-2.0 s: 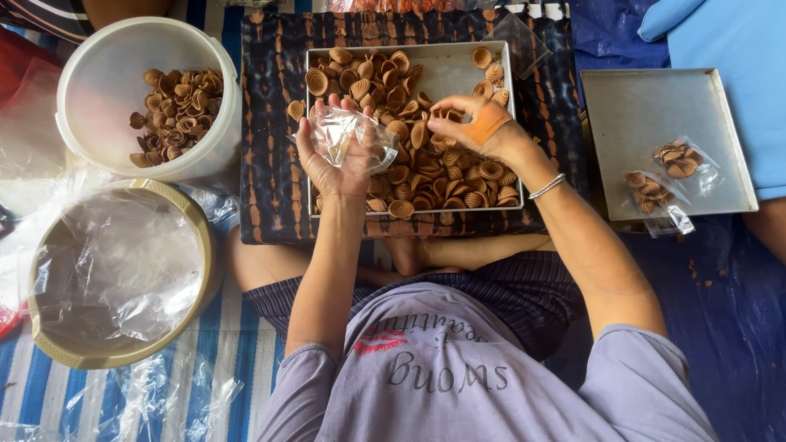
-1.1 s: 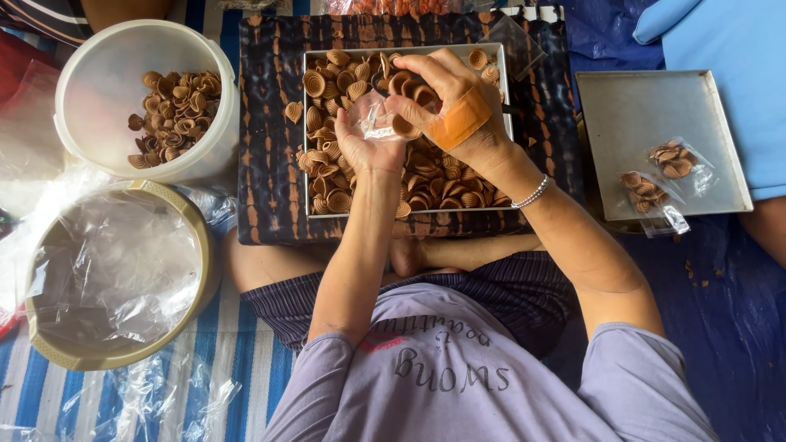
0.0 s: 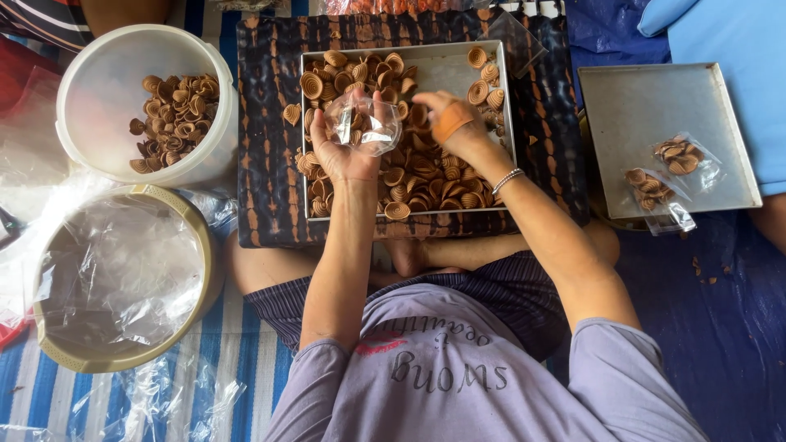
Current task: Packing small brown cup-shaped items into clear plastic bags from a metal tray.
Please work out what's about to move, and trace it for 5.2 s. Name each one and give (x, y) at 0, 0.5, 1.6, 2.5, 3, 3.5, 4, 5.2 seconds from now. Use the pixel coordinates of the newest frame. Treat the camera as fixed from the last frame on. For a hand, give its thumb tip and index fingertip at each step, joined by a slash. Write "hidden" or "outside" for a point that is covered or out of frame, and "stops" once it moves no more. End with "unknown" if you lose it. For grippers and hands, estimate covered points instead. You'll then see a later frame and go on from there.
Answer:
clear plastic bag: (365, 125) (356, 129) (390, 109) (410, 125) (355, 106) (352, 112) (387, 116) (408, 142)
dark spoon: hidden hidden hidden hidden (472, 105) (441, 129) (477, 65) hidden
left hand: (314, 106)/(345, 98) (308, 111)/(333, 98) (328, 121)/(364, 74) (396, 135)/(399, 100) (319, 126)/(326, 98) (307, 124)/(327, 104) (353, 130)/(363, 96) (384, 144)/(394, 107)
right hand: (431, 112)/(412, 99) (390, 119)/(396, 113) (428, 94)/(423, 70) (460, 104)/(434, 96) (490, 108)/(475, 88) (452, 128)/(436, 122) (495, 63)/(477, 47) (461, 123)/(446, 109)

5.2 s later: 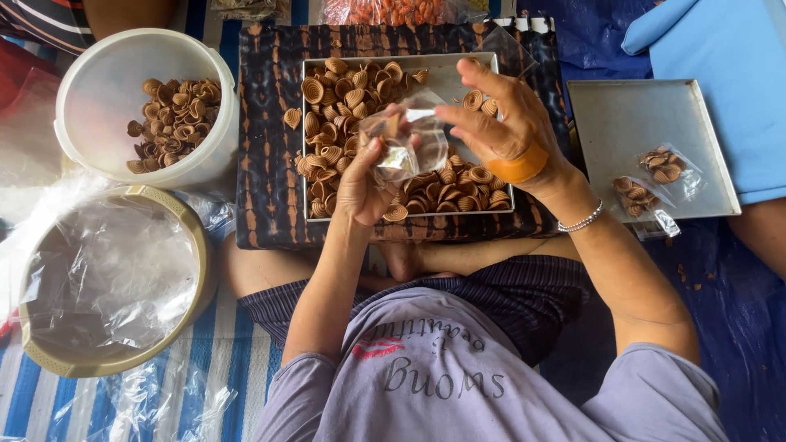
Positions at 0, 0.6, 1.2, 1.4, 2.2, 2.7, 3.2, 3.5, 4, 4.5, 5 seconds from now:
clear plastic bag: (405, 139) (456, 161) (723, 124) (706, 174) (708, 187) (713, 188) (712, 182) (722, 194) stops
clear plastic bag: hidden hidden hidden hidden hidden hidden hidden (117, 259) (336, 150) (405, 143) (399, 151)
left hand: (380, 144)/(389, 109) (407, 152)/(440, 140) (293, 160)/(322, 134) (256, 171)/(279, 144) (182, 257)/(145, 251) (199, 255)/(135, 256) (166, 259)/(136, 255) (115, 232)/(108, 248) (311, 124)/(296, 117) (374, 134)/(360, 115) (384, 147)/(370, 125)
right hand: (454, 126)/(440, 111) (482, 144)/(491, 137) (769, 117)/(762, 116) (743, 178)/(737, 175) (725, 223)/(724, 209) (734, 210)/(727, 198) (723, 199)/(730, 173) (682, 157)/(683, 134) (451, 139)/(450, 106) (454, 131)/(456, 107) (431, 160)/(425, 141)

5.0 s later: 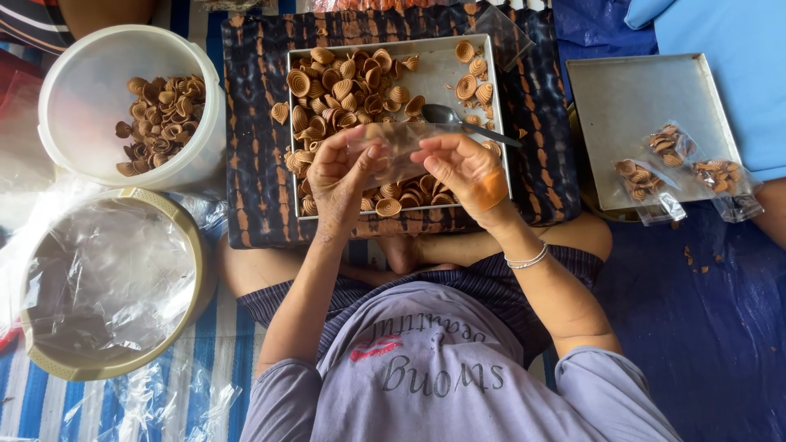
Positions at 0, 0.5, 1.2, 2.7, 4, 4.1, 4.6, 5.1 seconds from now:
clear plastic bag: (391, 152) (389, 155) (374, 152) (319, 151) (371, 128) (372, 127) (389, 122) (340, 133)
dark spoon: (462, 123) (462, 123) (462, 123) hidden hidden hidden (397, 85) (424, 102)
left hand: (376, 149)/(361, 127) (343, 188)/(364, 99) (339, 141)/(367, 101) (257, 138)/(285, 109) (312, 115)/(345, 90) (316, 115)/(355, 86) (329, 116)/(363, 96) (285, 127)/(324, 95)
right hand: (424, 161)/(417, 142) (461, 130)/(394, 120) (443, 163)/(388, 138) (456, 150)/(450, 148) (413, 105)/(413, 87) (393, 117)/(404, 76) (433, 91)/(403, 58) (447, 101)/(429, 89)

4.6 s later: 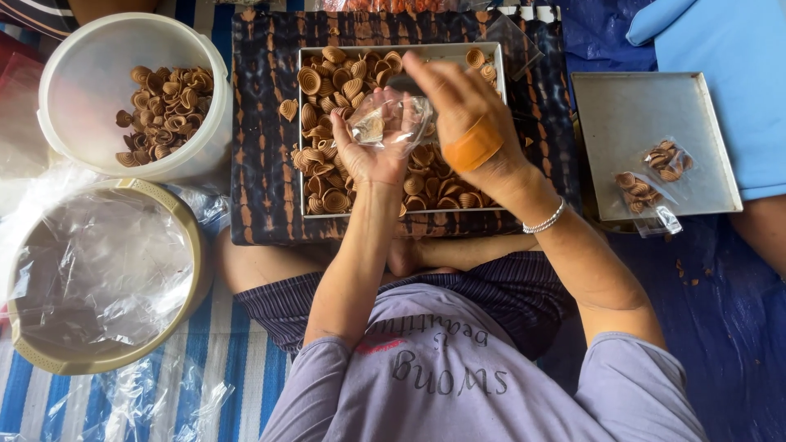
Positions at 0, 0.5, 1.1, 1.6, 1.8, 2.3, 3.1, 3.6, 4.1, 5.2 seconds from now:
clear plastic bag: (391, 122) (341, 130) (340, 133) (373, 123) (377, 124) (386, 123) (424, 115) (355, 92) (353, 92) (396, 109)
dark spoon: (405, 85) (426, 104) hidden hidden hidden (414, 120) (497, 75) (466, 97) hidden hidden
left hand: (331, 112)/(366, 94) (287, 122)/(326, 91) (282, 122)/(325, 98) (317, 114)/(355, 88) (333, 109)/(363, 95) (332, 114)/(379, 83) (331, 126)/(387, 77) (322, 118)/(340, 85) (312, 113)/(341, 104) (385, 133)/(395, 101)
right hand: (439, 93)/(412, 58) (448, 104)/(431, 91) (375, 127)/(385, 132) (417, 83)/(419, 91) (387, 104)/(402, 79) (436, 109)/(406, 95) (466, 93)/(468, 63) (476, 99)/(469, 77) (433, 148)/(415, 147) (455, 71)/(434, 58)

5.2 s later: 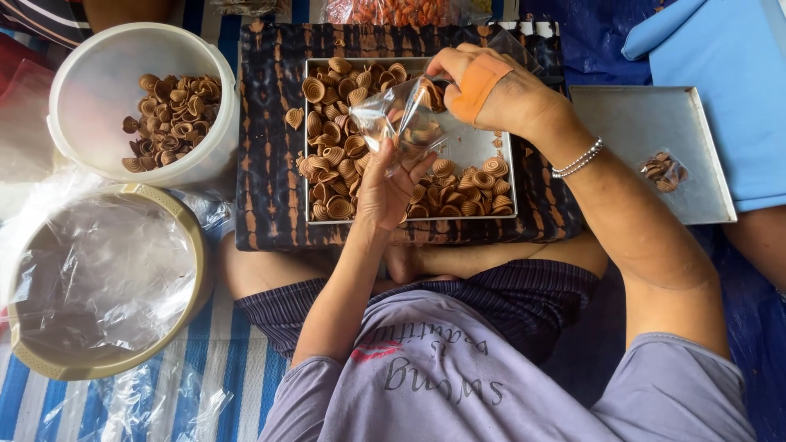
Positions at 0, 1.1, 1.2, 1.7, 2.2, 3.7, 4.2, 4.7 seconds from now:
clear plastic bag: (399, 119) (390, 115) (398, 115) (415, 124) (439, 156) (460, 175) (441, 161) (607, 142)
dark spoon: hidden (466, 94) (460, 137) hidden hidden hidden hidden (488, 148)
left hand: (388, 142)/(397, 112) (375, 149)/(399, 123) (377, 146)/(400, 129) (411, 155)/(412, 141) (431, 203)/(436, 121) (450, 205)/(458, 162) (414, 140)/(440, 136) (393, 138)/(426, 126)
right hand: (456, 85)/(436, 72) (493, 97)/(484, 83) (478, 140)/(470, 128) (448, 112)/(438, 106) (447, 127)/(438, 127) (454, 170)/(460, 157) (456, 167)/(451, 144) (610, 150)/(619, 143)

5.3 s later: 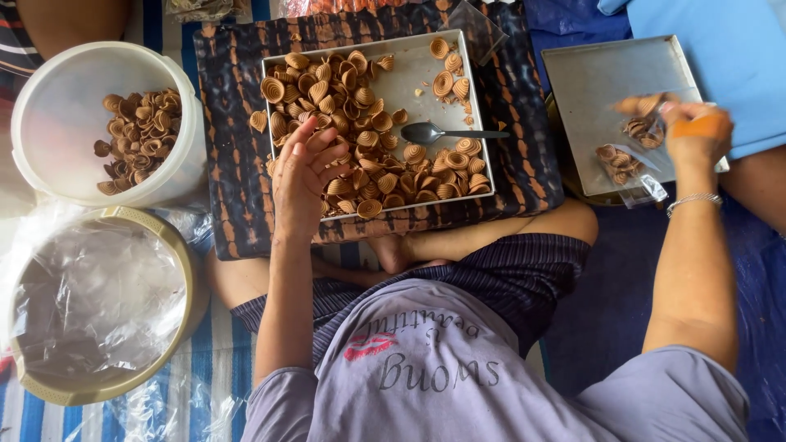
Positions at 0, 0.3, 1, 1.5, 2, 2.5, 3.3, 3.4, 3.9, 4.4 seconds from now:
clear plastic bag: (647, 107) (637, 137) (609, 147) stops
clear plastic bag: hidden hidden hidden hidden (74, 287) (259, 164) (367, 175) (367, 169) (381, 182) (387, 160)
left hand: (299, 147)/(312, 120) (283, 148)/(294, 119) (123, 238)/(82, 225) (167, 297)/(148, 287) (77, 276)/(60, 291) (229, 152)/(223, 141) (341, 170)/(332, 145) (334, 166)/(328, 146) (357, 169)/(360, 144) (352, 169)/(372, 141)
right hand: (668, 108)/(675, 115) (643, 152)/(648, 160) (626, 153)/(637, 137) (565, 139)/(564, 123) (551, 141)/(551, 125) (434, 145)/(429, 133) (426, 131)/(404, 107) (418, 148)/(409, 126) (374, 196)/(372, 190) (398, 166)/(375, 161)

